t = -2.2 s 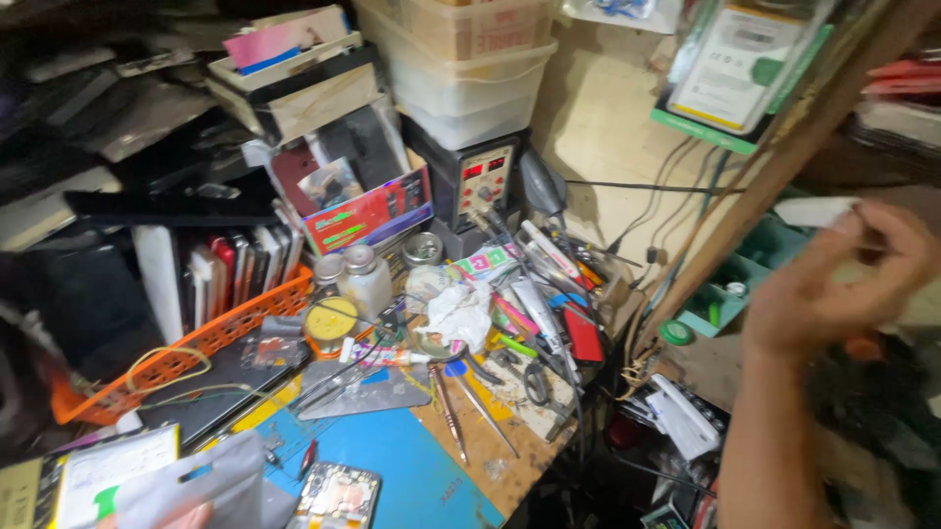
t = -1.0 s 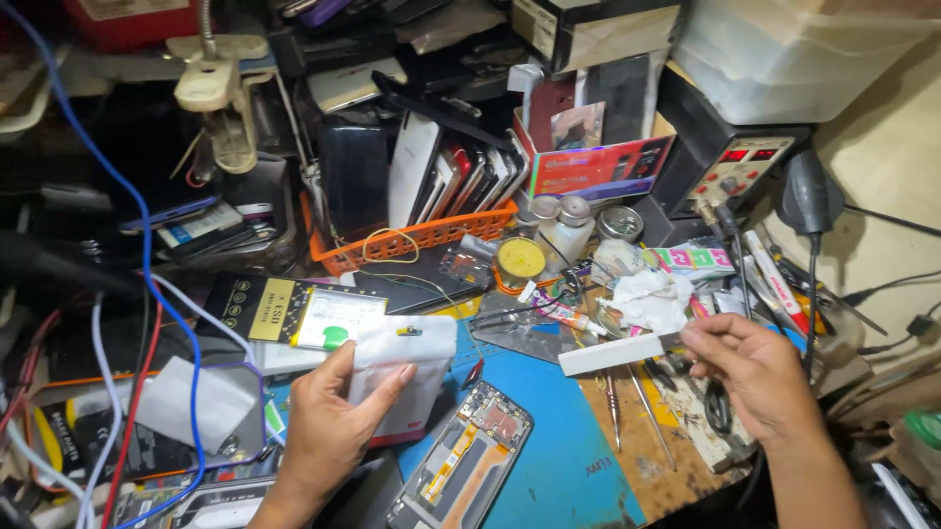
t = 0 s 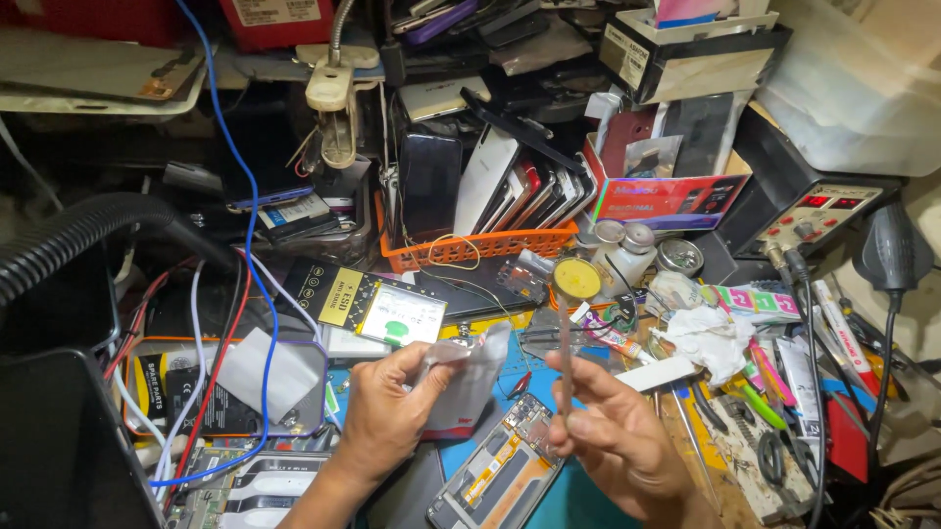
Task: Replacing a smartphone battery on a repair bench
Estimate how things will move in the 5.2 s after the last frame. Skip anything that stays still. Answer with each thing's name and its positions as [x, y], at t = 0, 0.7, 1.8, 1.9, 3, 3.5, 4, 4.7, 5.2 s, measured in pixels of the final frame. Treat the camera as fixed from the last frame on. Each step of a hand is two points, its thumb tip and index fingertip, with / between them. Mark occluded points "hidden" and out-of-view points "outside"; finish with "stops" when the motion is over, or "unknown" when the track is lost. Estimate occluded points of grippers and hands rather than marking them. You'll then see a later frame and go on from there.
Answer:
white and red plastic battery pouch: [465, 382] [463, 381] [462, 388] [463, 394] [459, 404] [459, 407] [459, 411] stops
metal cutter blade: [565, 360] [586, 399] [520, 348] [521, 364] hidden hidden [470, 353] [476, 363] [476, 367]
left hand: [455, 364]/[464, 353] [443, 354]/[439, 357] [447, 354]/[433, 388] [447, 354]/[432, 388] [448, 358]/[442, 384] [449, 360]/[440, 383] [453, 363]/[444, 383] [464, 374]/[449, 373] [464, 378]/[443, 392]
right hand: [579, 422]/[560, 365] [596, 390]/[541, 347] [527, 393]/[519, 357] [519, 399]/[513, 347] [490, 367]/[465, 346] [490, 368]/[462, 351] [493, 360]/[476, 349] [497, 348]/[496, 355] [498, 346]/[502, 359]

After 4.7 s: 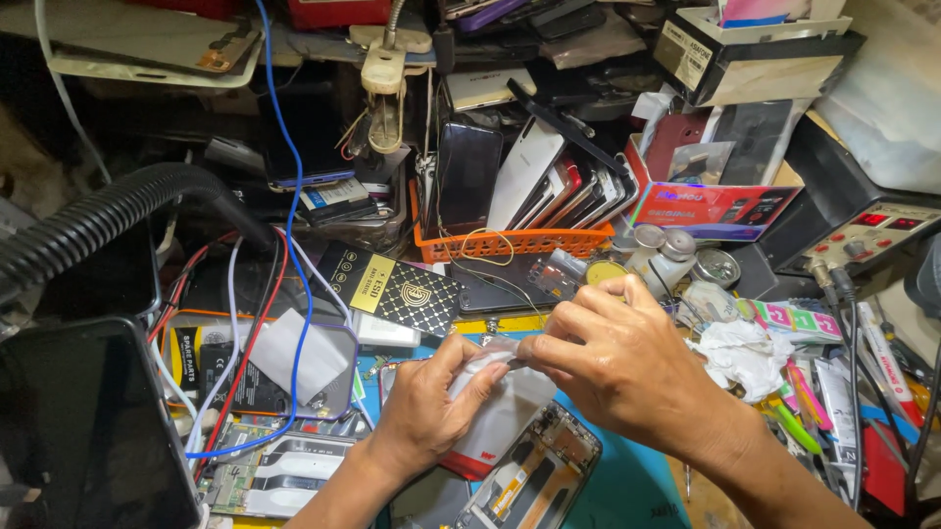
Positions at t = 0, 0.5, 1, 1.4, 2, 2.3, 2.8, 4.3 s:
metal cutter blade: [516, 363] [517, 367] [522, 370] [532, 374] [561, 381] [606, 349] [584, 327] [548, 340]
left hand: [498, 373]/[482, 370] [499, 376]/[476, 389] [497, 374]/[482, 376] [497, 372]/[478, 380] [491, 368]/[470, 380] [489, 365]/[473, 377] [489, 367]/[470, 381] [520, 404]/[505, 344]
right hand: [539, 349]/[538, 356] [541, 347]/[544, 361] [547, 346]/[552, 364] [553, 363]/[555, 372] [579, 374]/[585, 379] [589, 366]/[586, 365] [573, 367]/[605, 330] [526, 367]/[541, 348]

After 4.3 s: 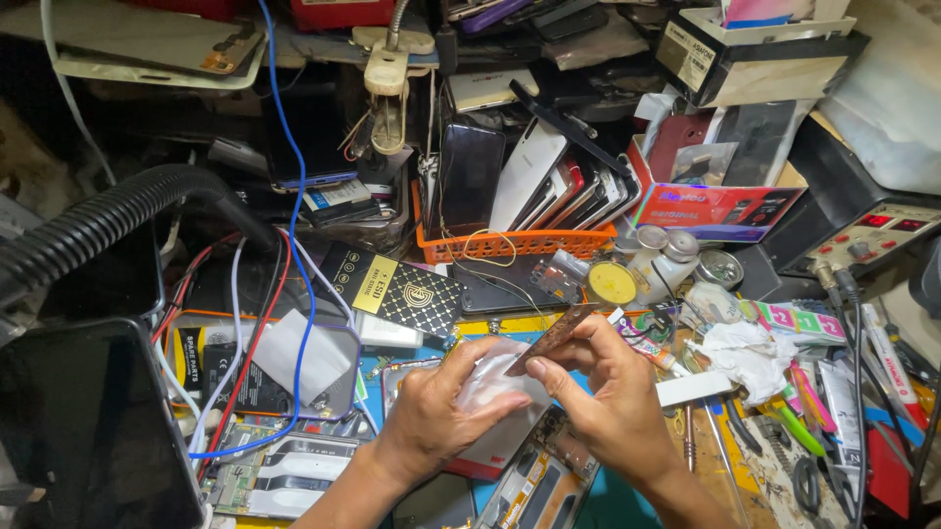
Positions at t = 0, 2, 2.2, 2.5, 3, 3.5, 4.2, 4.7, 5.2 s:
white and red plastic battery pouch: [497, 408] [470, 387] [486, 396] [485, 389] [464, 366] [470, 361] [468, 369] [466, 352] [464, 344]
left hand: [523, 404]/[509, 344] [448, 348]/[445, 341] [468, 356]/[466, 356] [464, 354]/[460, 343] [478, 394]/[499, 358] [477, 402]/[504, 360] [497, 397]/[498, 370] [429, 359]/[459, 277] [418, 354]/[450, 275]
right hand: [530, 367]/[545, 348] outside unknown

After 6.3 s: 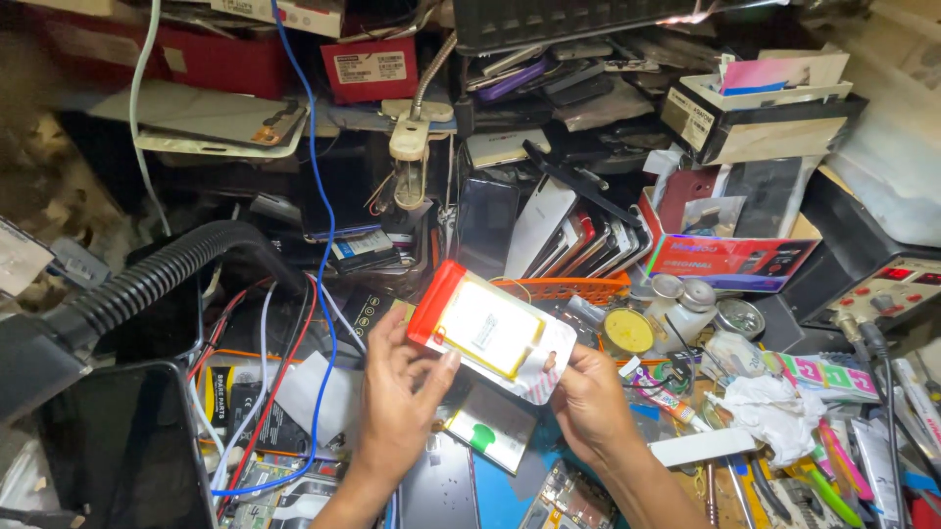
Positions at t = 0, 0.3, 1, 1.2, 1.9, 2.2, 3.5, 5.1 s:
white and red plastic battery pouch: [491, 331] [467, 350] [454, 337] [451, 336] [449, 338] [458, 341] [476, 370] hidden
yellow-edged phone battery: [487, 328] [465, 345] [451, 334] [448, 333] [446, 334] [453, 337] [548, 351] hidden
left hand: [451, 357]/[409, 310] [460, 361]/[457, 332] [442, 347]/[446, 322] [439, 346]/[443, 326] [438, 345]/[439, 321] [447, 350]/[449, 322] [432, 349]/[453, 327] unknown
right hand: [537, 360]/[524, 341] [520, 371]/[512, 340] [499, 389]/[493, 383] [490, 398]/[487, 384] [508, 398]/[493, 371] [515, 371]/[505, 344] [588, 330]/[592, 331] unknown

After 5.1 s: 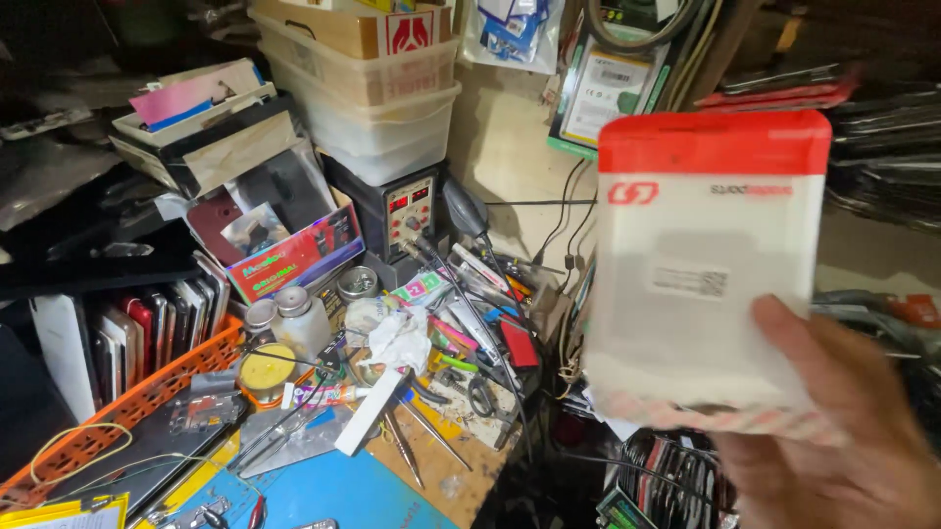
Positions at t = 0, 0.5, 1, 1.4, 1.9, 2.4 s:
white and red plastic battery pouch: [706, 272] [878, 19] hidden hidden hidden hidden
yellow-edged phone battery: hidden hidden outside outside [318, 448] [331, 446]
right hand: [732, 415]/[769, 310] [917, 23]/[919, 24] unknown

